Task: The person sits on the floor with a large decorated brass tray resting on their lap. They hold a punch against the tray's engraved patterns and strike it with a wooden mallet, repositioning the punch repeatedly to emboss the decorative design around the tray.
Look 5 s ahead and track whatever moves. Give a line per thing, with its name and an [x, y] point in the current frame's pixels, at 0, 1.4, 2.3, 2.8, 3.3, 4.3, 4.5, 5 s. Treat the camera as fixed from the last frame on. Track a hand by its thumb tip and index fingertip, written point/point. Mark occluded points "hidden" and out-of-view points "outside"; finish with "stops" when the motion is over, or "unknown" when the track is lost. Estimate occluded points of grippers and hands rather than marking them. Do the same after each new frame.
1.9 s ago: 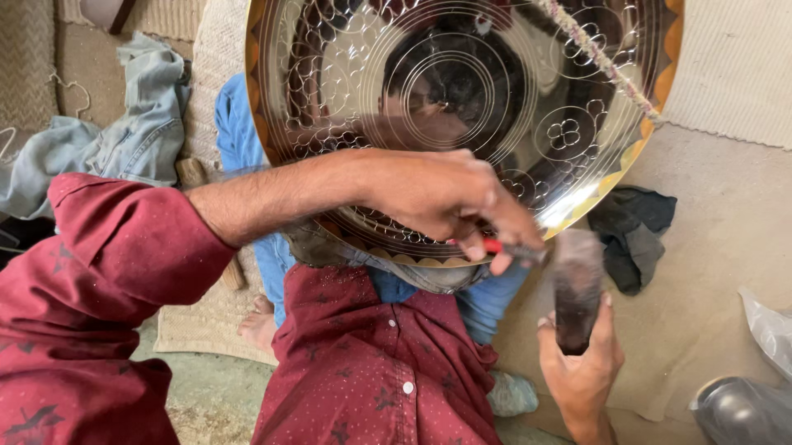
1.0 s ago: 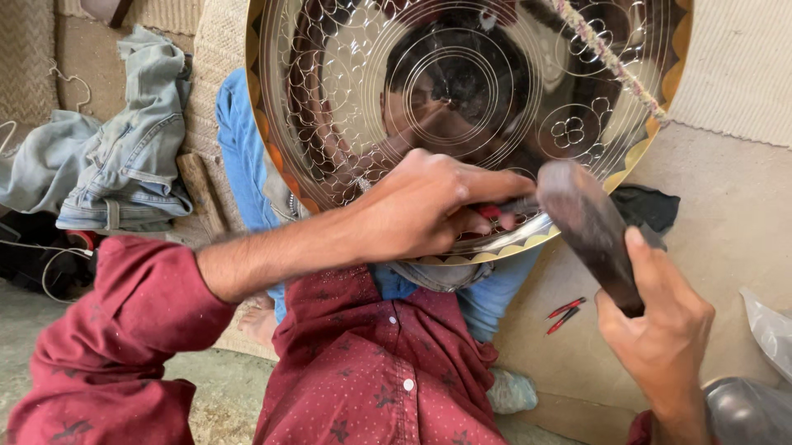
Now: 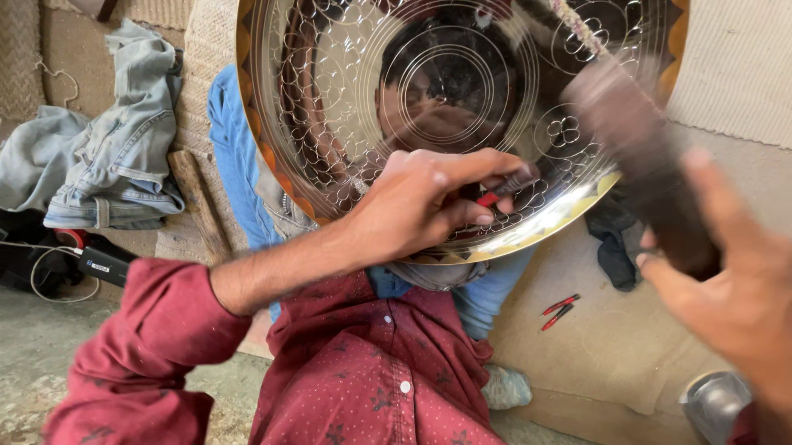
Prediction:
red-banded metal punch: [497, 193] [511, 264] [520, 249] [520, 215] [484, 181] [475, 178] [489, 185] [506, 184]
dark wooden mallet: [646, 171] [624, 327] [643, 328] [610, 234] [666, 138] [600, 162] [606, 179] [614, 212]
left hand: [487, 214]/[529, 162] [477, 268]/[548, 285] [496, 258]/[568, 259] [490, 225]/[551, 196] [469, 200]/[495, 150] [477, 200]/[478, 143] [487, 202]/[504, 148] [508, 202]/[549, 158]
right hand: [636, 263]/[682, 154] [570, 320]/[639, 326] [564, 312]/[646, 311] [608, 285]/[667, 238] [639, 236]/[675, 149] [672, 218]/[655, 119] [659, 241]/[665, 138] [631, 283]/[671, 202]

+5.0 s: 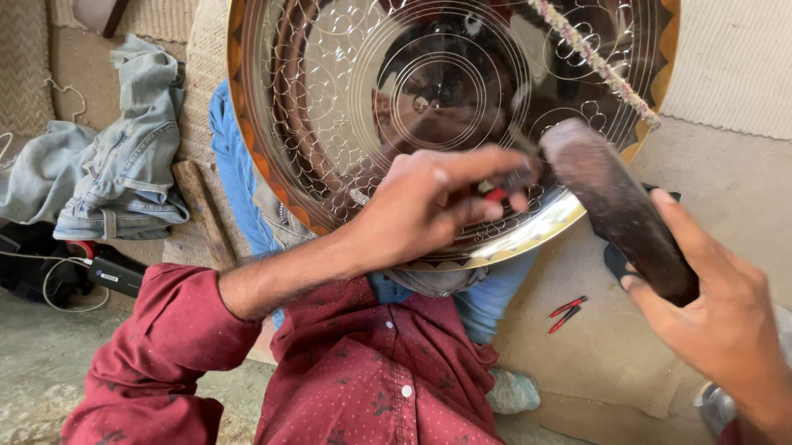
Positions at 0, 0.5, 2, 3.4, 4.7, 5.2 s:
red-banded metal punch: [505, 188] [535, 235] [453, 171] [527, 205] [526, 242] [526, 238]
dark wooden mallet: [619, 213] [619, 268] [622, 104] [691, 370] [610, 309] [584, 290]
left hand: [509, 205]/[548, 161] [506, 245]/[584, 240] [459, 189]/[449, 140] [506, 227]/[570, 191] [493, 237]/[566, 256] [493, 243]/[570, 252]
right hand: [639, 284]/[677, 202] [572, 300]/[651, 272] [677, 176]/[693, 93] [624, 331]/[763, 371] [550, 305]/[636, 330] [557, 300]/[612, 305]

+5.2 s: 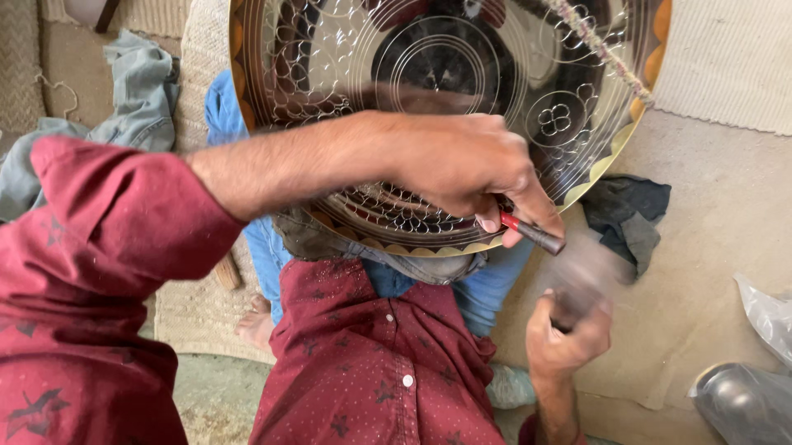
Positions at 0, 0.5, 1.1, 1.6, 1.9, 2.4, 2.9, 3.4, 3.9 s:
red-banded metal punch: [523, 229] [528, 195] [504, 161] [455, 151] [492, 159] [521, 204] [522, 228] [520, 215] [484, 153]
dark wooden mallet: [579, 282] [714, 308] [680, 159] [591, 116] [689, 123] [637, 245] [594, 263] [687, 290] [733, 182]
left hand: [491, 235]/[567, 241] [500, 202]/[574, 173] [485, 172]/[530, 127] [459, 169]/[455, 115] [486, 169]/[522, 123] [491, 214]/[574, 195] [494, 229]/[561, 237] [489, 222]/[561, 214] [472, 162]/[510, 117]
right hand: [553, 293]/[608, 295] [664, 284]/[760, 302] [631, 238]/[703, 180] [676, 190]/[676, 95] [710, 204]/[737, 160] [575, 278]/[639, 255] [534, 288]/[619, 275] [589, 281]/[666, 284] [635, 234]/[699, 208]

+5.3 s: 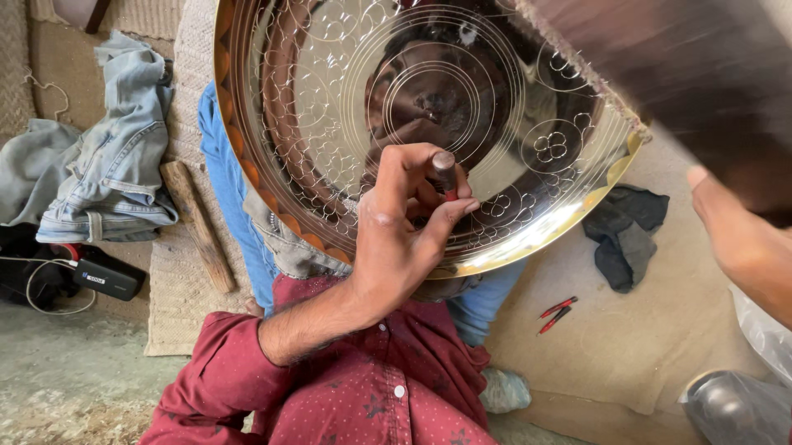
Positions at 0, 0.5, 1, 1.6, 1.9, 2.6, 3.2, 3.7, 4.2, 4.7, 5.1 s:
red-banded metal punch: [447, 183] [468, 180] [500, 189] [531, 219] [528, 261] [518, 198] [499, 190] [438, 166] [475, 177] [489, 182] [517, 197]
dark wooden mallet: [687, 87] [601, 157] [690, 144] [646, 257] [673, 347] [718, 300] [620, 183] [722, 95] [608, 139] [630, 168] [624, 222]
left hand: [466, 199]/[438, 162] [472, 199]/[468, 145] [493, 211]/[519, 157] [508, 233]/[573, 201] [496, 262]/[572, 277] [498, 221]/[549, 173] [476, 204]/[519, 161] [456, 183]/[432, 145] [481, 194]/[486, 142] [484, 198]/[510, 144] [498, 218]/[548, 177]
right hand: [702, 180]/[721, 148] [696, 222]/[658, 113] [676, 257]/[705, 154] [586, 305]/[671, 259] [582, 319]/[687, 330] [640, 296]/[745, 286] [651, 240]/[695, 168] [674, 183]/[701, 140] [722, 200]/[672, 123] [682, 241]/[700, 162] [628, 286]/[692, 226]

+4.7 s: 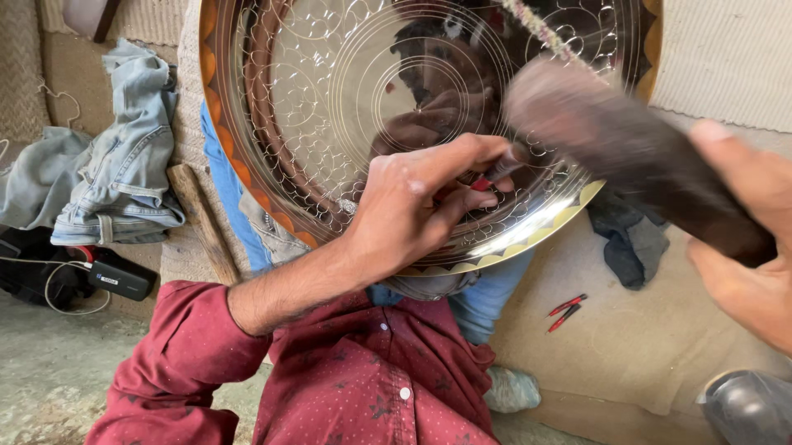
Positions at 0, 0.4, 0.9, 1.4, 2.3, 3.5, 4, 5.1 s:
red-banded metal punch: [490, 177] [519, 192] [534, 245] [526, 198] [442, 163] [536, 235] [532, 199] [450, 157]
dark wooden mallet: [637, 161] [633, 216] [686, 347] [701, 221] [762, 107] [693, 325] [681, 239] [609, 134]
left hand: [485, 193]/[510, 137] [500, 214]/[550, 170] [503, 244]/[576, 259] [501, 210]/[558, 177] [457, 174]/[440, 135] [510, 246]/[597, 246] [511, 213]/[574, 181] [457, 171]/[457, 127]
right hand: [693, 234]/[710, 152] [638, 282]/[704, 219] [604, 311]/[722, 322] [617, 277]/[678, 238] [691, 203]/[727, 158] [602, 304]/[743, 319] [604, 271]/[727, 242] [711, 215]/[697, 131]

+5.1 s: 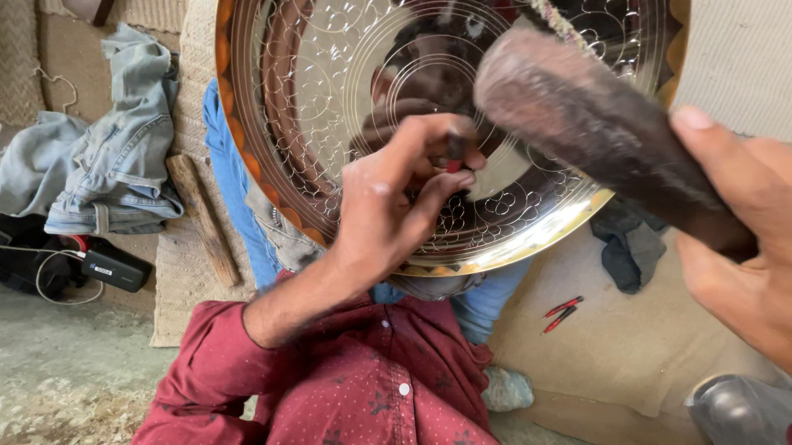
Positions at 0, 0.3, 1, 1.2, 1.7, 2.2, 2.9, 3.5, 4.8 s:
red-banded metal punch: [454, 157] [469, 163] [440, 156] [467, 154] [526, 181] [531, 219] [471, 118] [522, 122] [546, 165]
dark wooden mallet: [613, 138] [771, 138] [660, 128] [628, 125] [663, 185] [630, 259] [647, 194] [662, 235] [657, 173]
left hand: [460, 171]/[463, 127] [450, 174]/[474, 140] [458, 168]/[436, 130] [469, 173]/[468, 130] [503, 197]/[556, 158] [488, 221]/[570, 215] [473, 134]/[510, 89] [519, 154]/[547, 77] [532, 184]/[591, 124]
right hand: [710, 223]/[701, 139] [685, 198]/[703, 189] [715, 205]/[712, 141] [718, 201]/[721, 121] [656, 265]/[727, 205] [601, 277]/[676, 257] [589, 259]/[683, 204] [551, 257]/[622, 230] [664, 251]/[756, 184]

